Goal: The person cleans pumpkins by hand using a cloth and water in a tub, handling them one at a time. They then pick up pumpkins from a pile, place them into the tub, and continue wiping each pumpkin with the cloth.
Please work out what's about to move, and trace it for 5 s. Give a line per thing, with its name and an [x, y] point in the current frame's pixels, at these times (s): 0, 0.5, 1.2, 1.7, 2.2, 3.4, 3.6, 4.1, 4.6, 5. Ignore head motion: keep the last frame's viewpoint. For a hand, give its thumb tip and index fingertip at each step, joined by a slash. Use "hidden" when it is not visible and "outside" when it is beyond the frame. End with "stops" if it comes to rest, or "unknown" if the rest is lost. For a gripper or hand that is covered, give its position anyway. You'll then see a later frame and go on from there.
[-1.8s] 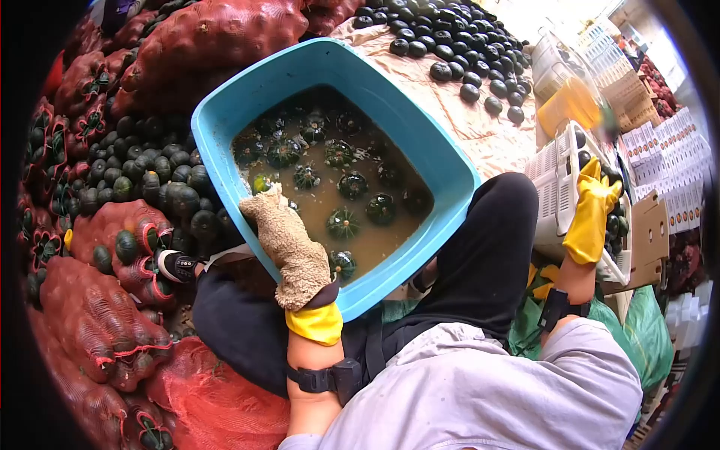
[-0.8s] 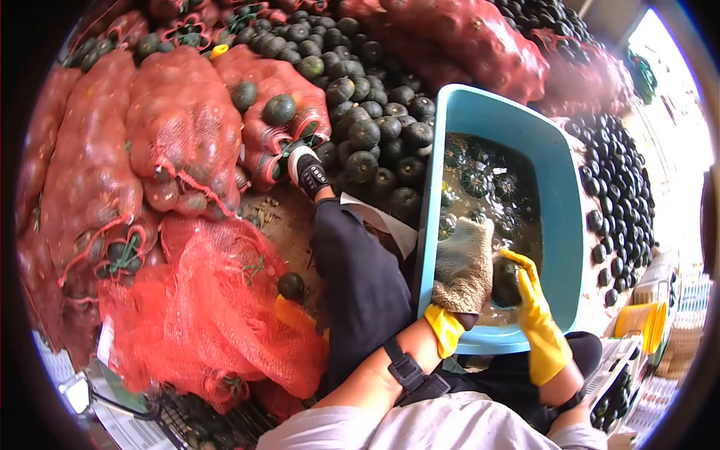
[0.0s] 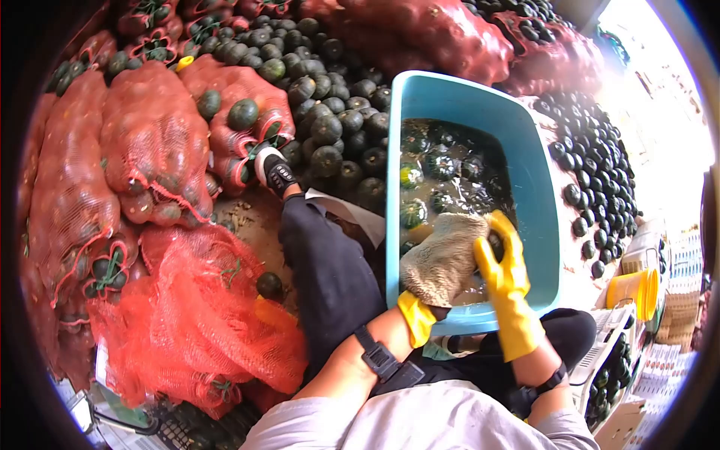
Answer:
wet dark green pumpkin: [491, 247] [484, 256] [479, 248] [481, 247] [631, 166] hidden hidden hidden hidden hidden
empty red mesh sack: [197, 321] [197, 321] [197, 321] [197, 321] [197, 321] [197, 321] [180, 341] [178, 335] [178, 317] [167, 292]
dark green pumpkin: [269, 286] [269, 286] [269, 286] [269, 286] [269, 286] [269, 286] [269, 286] [269, 286] [269, 285] [365, 139]
left hand: [475, 247]/[491, 220] [477, 244]/[483, 218] [472, 239]/[482, 218] [481, 248]/[480, 232] [507, 234]/[500, 216] [250, 244]/[238, 222] [278, 333]/[262, 313] [183, 320]/[180, 316] [290, 291]/[279, 272] [359, 130]/[357, 98]
right hand: [489, 238]/[493, 221] [479, 269]/[484, 231] [467, 263]/[485, 220] [465, 248]/[481, 233] [590, 191]/[598, 182] [445, 319]/[440, 298] [446, 309]/[445, 289] [459, 293]/[455, 279] [475, 295]/[479, 272] [470, 296]/[473, 273]

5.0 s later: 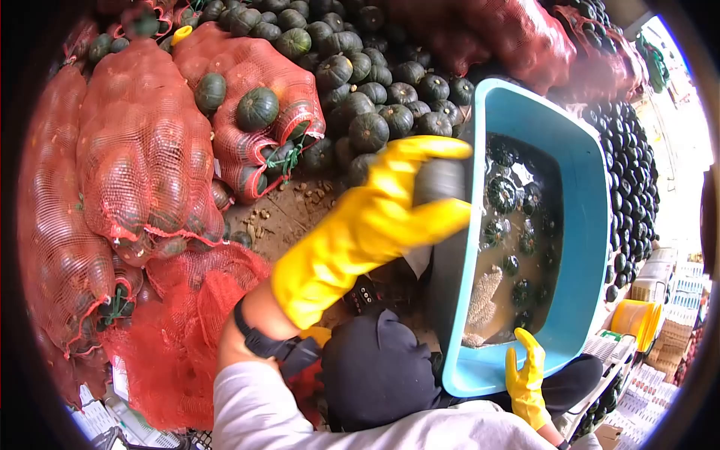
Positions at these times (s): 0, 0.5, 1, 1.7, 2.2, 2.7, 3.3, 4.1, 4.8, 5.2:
white paper sheet: [417, 259] [417, 259] [417, 259] [417, 259] [280, 249] [281, 205] stops
dark green pumpkin: [441, 186] [484, 245] hidden hidden hidden hidden hidden hidden hidden hidden
dark green pumpkin: hidden hidden [370, 144] [501, 156] hidden hidden hidden hidden hidden hidden
dark green pumpkin: hidden hidden hidden hidden [415, 261] [417, 260] [503, 217] hidden hidden hidden
dark green pumpkin: hidden hidden [357, 110] [357, 110] [357, 110] [357, 110] [357, 110] [357, 110] [503, 147] hidden
dark green pumpkin: hidden hidden [394, 121] [394, 121] [394, 121] [394, 121] [394, 121] [394, 121] [394, 121] [390, 86]
left hand: [461, 214]/[460, 152] [399, 139]/[390, 102] [504, 179]/[518, 116] [484, 191]/[484, 106] [252, 280]/[246, 269] [410, 282]/[429, 255] [499, 241]/[512, 222] [398, 111]/[363, 88] [495, 170]/[511, 108] [432, 78]/[420, 55]

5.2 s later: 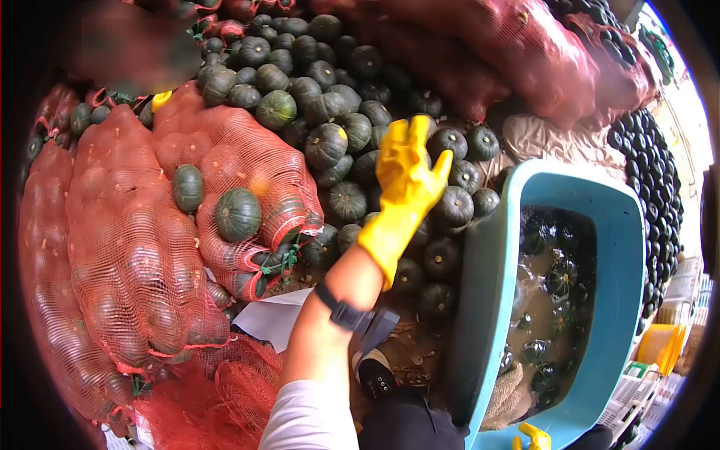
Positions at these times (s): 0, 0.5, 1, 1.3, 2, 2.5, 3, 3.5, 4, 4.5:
dark green pumpkin: [396, 160] [540, 238] hidden hidden hidden hidden hidden hidden hidden hidden
round dark green pumpkin: [237, 214] [237, 214] [239, 206] [440, 260] hidden hidden hidden hidden hidden hidden
small dark green pumpkin: [188, 188] [188, 188] [188, 188] [188, 188] [190, 176] [541, 331] hidden hidden hidden hidden
dark green pumpkin: [350, 238] [350, 238] [350, 238] [350, 238] [350, 238] [350, 238] [355, 244] [531, 309] hidden hidden
green pumpkin with yellow patch: [380, 231] [380, 231] [380, 231] [380, 231] [380, 231] [380, 231] [380, 231] [380, 231] [378, 230] [557, 307]
left hand: [447, 154]/[429, 124] [528, 280]/[535, 202] [263, 201]/[229, 176] [463, 291]/[449, 196] [204, 179]/[180, 158] [516, 366]/[567, 306] [379, 255]/[346, 223] [524, 345]/[560, 272] [381, 233]/[355, 208] [408, 281]/[397, 246]

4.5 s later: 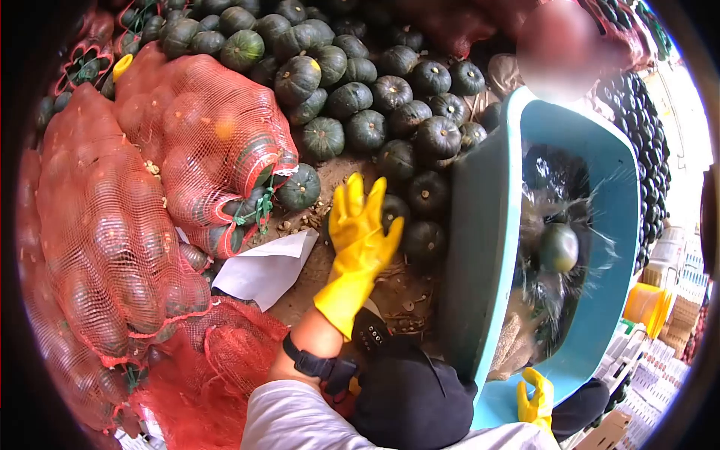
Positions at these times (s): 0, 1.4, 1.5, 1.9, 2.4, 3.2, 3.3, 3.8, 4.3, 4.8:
dark green pumpkin: [389, 213] [554, 256] [536, 248] hidden hidden hidden hidden hidden hidden hidden
dark green pumpkin: [424, 241] [424, 241] [424, 241] [432, 241] [564, 286] hidden hidden hidden hidden hidden
dark green pumpkin: [298, 187] [298, 187] [298, 187] [298, 187] [298, 187] [329, 173] [354, 173] [535, 237] hidden hidden
dark green pumpkin: [438, 137] [438, 137] [438, 137] [438, 137] [438, 137] [438, 137] [438, 137] [438, 137] [458, 102] [541, 222]
left hand: [395, 218]/[381, 179] [466, 208]/[487, 196] [438, 232]/[451, 220] [444, 253]/[435, 223] [547, 323]/[596, 260] [347, 172]/[311, 157] [367, 172]/[330, 159] [559, 169]/[564, 140] [476, 103]/[446, 78] [522, 217]/[531, 195]

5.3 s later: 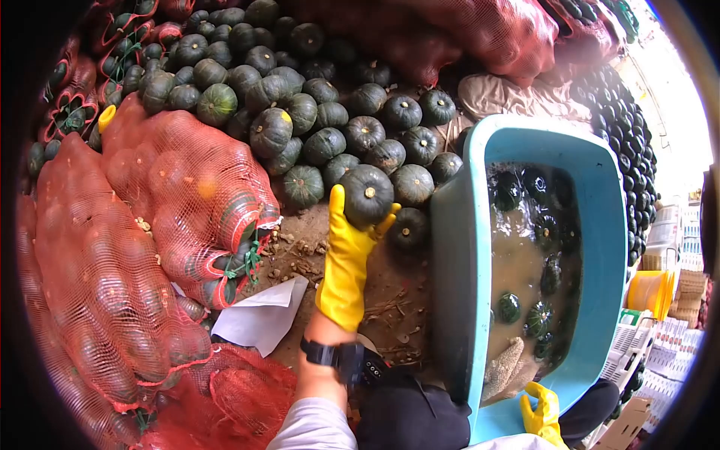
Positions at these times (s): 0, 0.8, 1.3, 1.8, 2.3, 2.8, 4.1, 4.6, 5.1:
dark green pumpkin: [367, 196] [506, 272] hidden hidden hidden hidden hidden hidden hidden
dark green pumpkin: [385, 156] [387, 158] [465, 184] [508, 247] hidden hidden hidden hidden hidden
dark green pumpkin: [412, 184] [412, 184] [412, 186] [412, 187] [396, 188] hidden hidden hidden hidden
green pumpkin with yellow spot: [271, 133] [271, 133] [271, 133] [271, 133] [271, 133] [271, 133] [272, 126] [337, 175] hidden
left hand: [337, 188]/[369, 180] [409, 158]/[384, 128] [466, 214]/[443, 126] [435, 185]/[416, 153] [342, 179]/[385, 136] [492, 269]/[511, 256] [295, 108]/[244, 107] [347, 179]/[316, 151] [508, 248]/[509, 241]

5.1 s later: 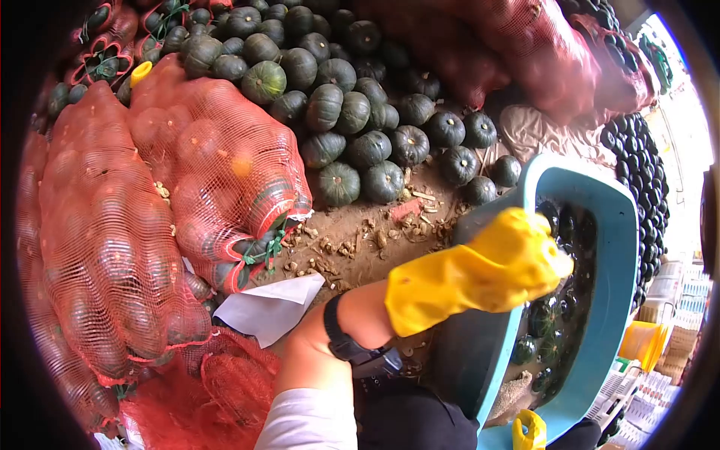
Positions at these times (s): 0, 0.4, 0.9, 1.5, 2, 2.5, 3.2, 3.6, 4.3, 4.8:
dark green pumpkin: [324, 108] [327, 102] [568, 296] hidden hidden hidden hidden hidden hidden hidden
dark green pumpkin: [352, 112] [352, 112] [352, 112] [353, 110] [550, 239] hidden hidden hidden hidden hidden
dark green pumpkin: [323, 150] [323, 150] [323, 150] [323, 150] [323, 150] [328, 152] [335, 155] [334, 154] [427, 172] [546, 247]
left hand: [544, 279]/[546, 273] [345, 104]/[309, 83] [555, 326]/[599, 264] [372, 124]/[343, 88] [540, 272]/[575, 186] [383, 170]/[361, 129] [373, 159]/[351, 136] [374, 157]/[351, 141] [433, 195]/[417, 172] [391, 160]/[367, 128]
right hand: [515, 421]/[522, 411] [512, 423]/[518, 414] [515, 420]/[521, 412] [595, 366]/[611, 342] [631, 308]/[650, 256] [562, 260]/[554, 232] [486, 198]/[479, 161] [499, 177]/[490, 146] [489, 204]/[483, 107] [558, 269]/[559, 216]

